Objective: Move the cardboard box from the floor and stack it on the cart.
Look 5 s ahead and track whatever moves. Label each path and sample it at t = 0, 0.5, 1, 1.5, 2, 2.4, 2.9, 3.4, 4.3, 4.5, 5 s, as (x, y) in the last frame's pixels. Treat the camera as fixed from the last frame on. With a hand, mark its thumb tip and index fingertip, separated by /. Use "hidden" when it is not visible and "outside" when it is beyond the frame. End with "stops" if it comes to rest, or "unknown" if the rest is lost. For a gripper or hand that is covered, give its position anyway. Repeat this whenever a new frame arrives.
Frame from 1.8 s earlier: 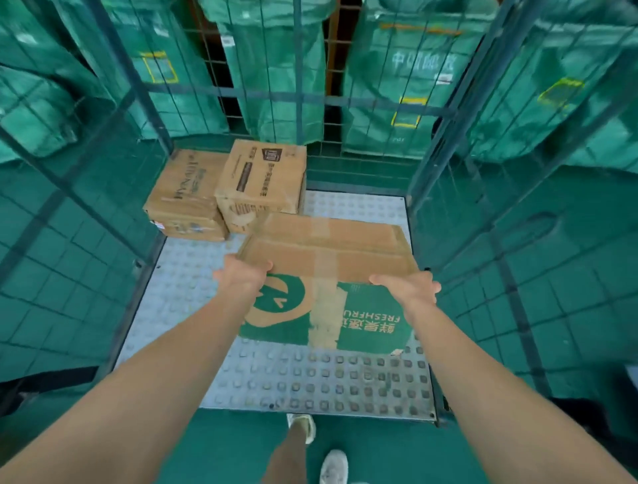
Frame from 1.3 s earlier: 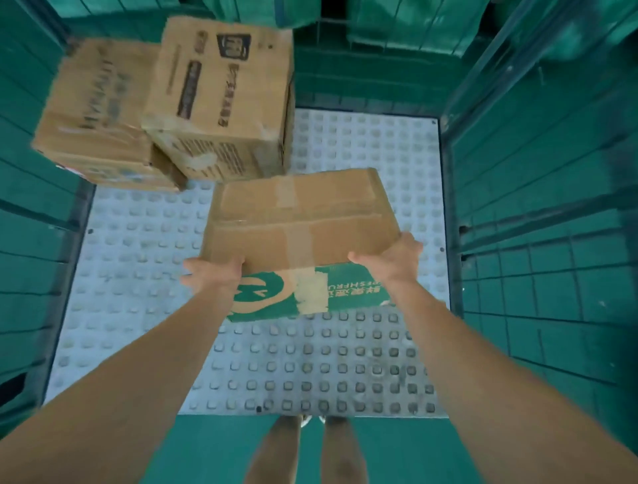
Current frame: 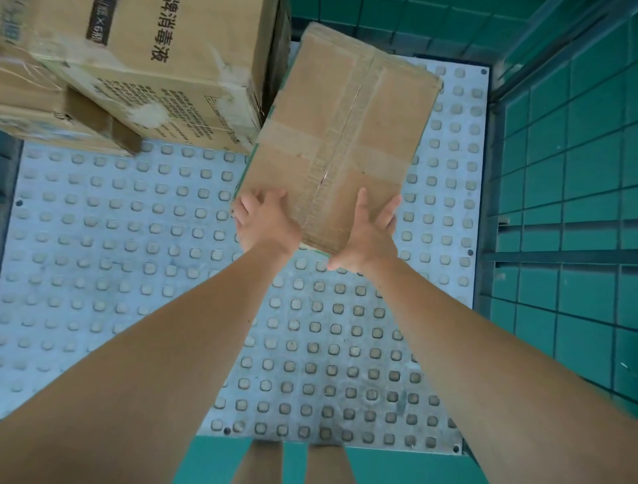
brown and green fresh fruit box: (341, 140) (341, 104) (346, 67) (342, 66) (342, 90) (342, 90) (342, 90) (342, 90) hidden hidden hidden
left hand: (285, 219)/(278, 193) (286, 197)/(289, 134) (291, 154)/(297, 84) (313, 153)/(307, 109) (338, 162)/(346, 132) unknown
right hand: (336, 267)/(364, 187) (381, 201)/(368, 136) (374, 153)/(367, 100) (356, 159)/(374, 102) (468, 141)/(502, 47) unknown

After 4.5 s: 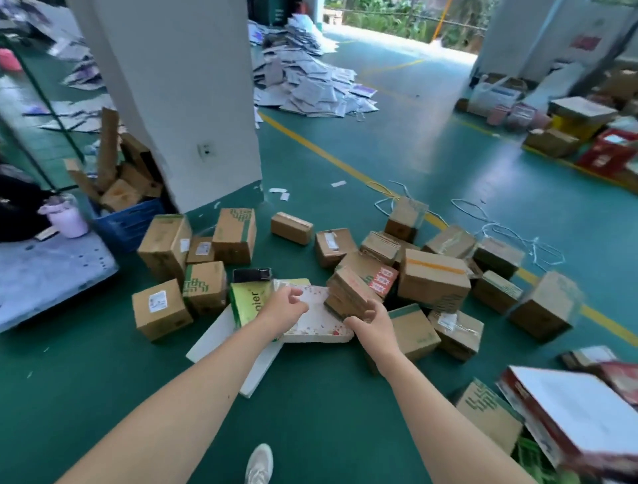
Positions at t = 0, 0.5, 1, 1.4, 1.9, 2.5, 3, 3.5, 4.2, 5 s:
left hand: (306, 304)/(301, 292) (370, 286)/(369, 278) (462, 277)/(457, 269) (529, 275)/(524, 268) (611, 283)/(606, 281) outside outside outside outside outside
right hand: (345, 318)/(367, 298) (410, 320)/(441, 318) (504, 311)/(533, 316) (573, 311)/(600, 320) outside outside outside outside outside outside

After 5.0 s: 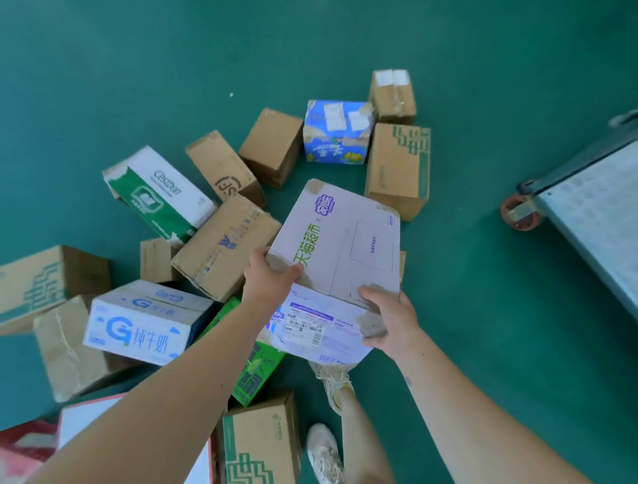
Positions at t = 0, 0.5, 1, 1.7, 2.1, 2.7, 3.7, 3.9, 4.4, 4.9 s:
white Tmall box with purple logo: (334, 269) (609, 349) outside outside outside outside outside outside outside outside
left hand: (307, 262)/(276, 252) (586, 317)/(488, 268) outside outside outside outside outside outside outside outside
right hand: (355, 289)/(372, 288) outside unknown

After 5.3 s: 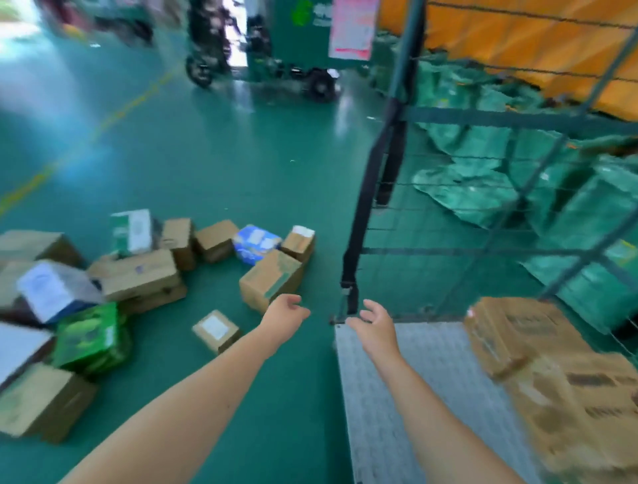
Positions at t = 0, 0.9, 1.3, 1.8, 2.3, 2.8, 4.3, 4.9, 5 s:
left hand: (306, 309)/(297, 299) outside outside outside outside outside outside outside outside
right hand: (348, 321)/(362, 303) (11, 406)/(29, 367) outside outside outside outside outside outside outside

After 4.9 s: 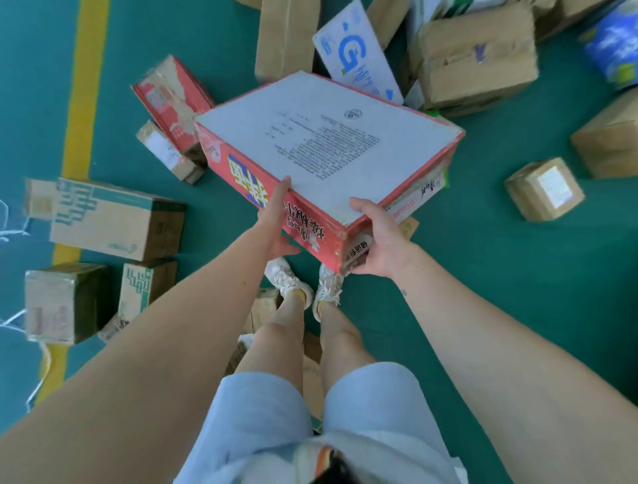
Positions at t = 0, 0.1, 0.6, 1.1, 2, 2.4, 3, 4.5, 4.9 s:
red and white instant noodle box: (327, 165) (337, 152) (497, 25) outside outside outside outside outside outside
left hand: (296, 170)/(281, 203) (301, 166)/(292, 197) (623, 5)/(502, 122) outside outside outside outside outside outside
right hand: (342, 202)/(345, 221) (364, 203)/(363, 222) outside outside outside outside outside outside outside

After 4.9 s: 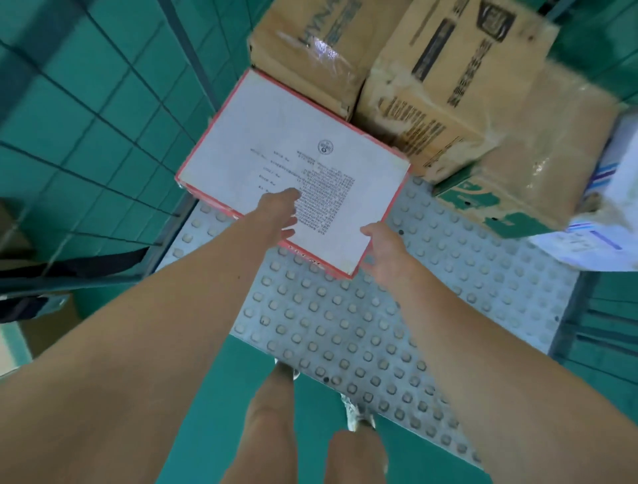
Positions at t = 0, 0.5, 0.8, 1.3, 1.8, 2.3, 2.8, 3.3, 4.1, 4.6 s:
red and white instant noodle box: (294, 172) (318, 217) (318, 217) (318, 217) (318, 217) hidden hidden hidden hidden hidden
left hand: (301, 194)/(295, 203) (311, 322)/(303, 311) outside unknown
right hand: (353, 229)/(360, 226) (401, 312)/(391, 300) outside/(333, 420) outside unknown

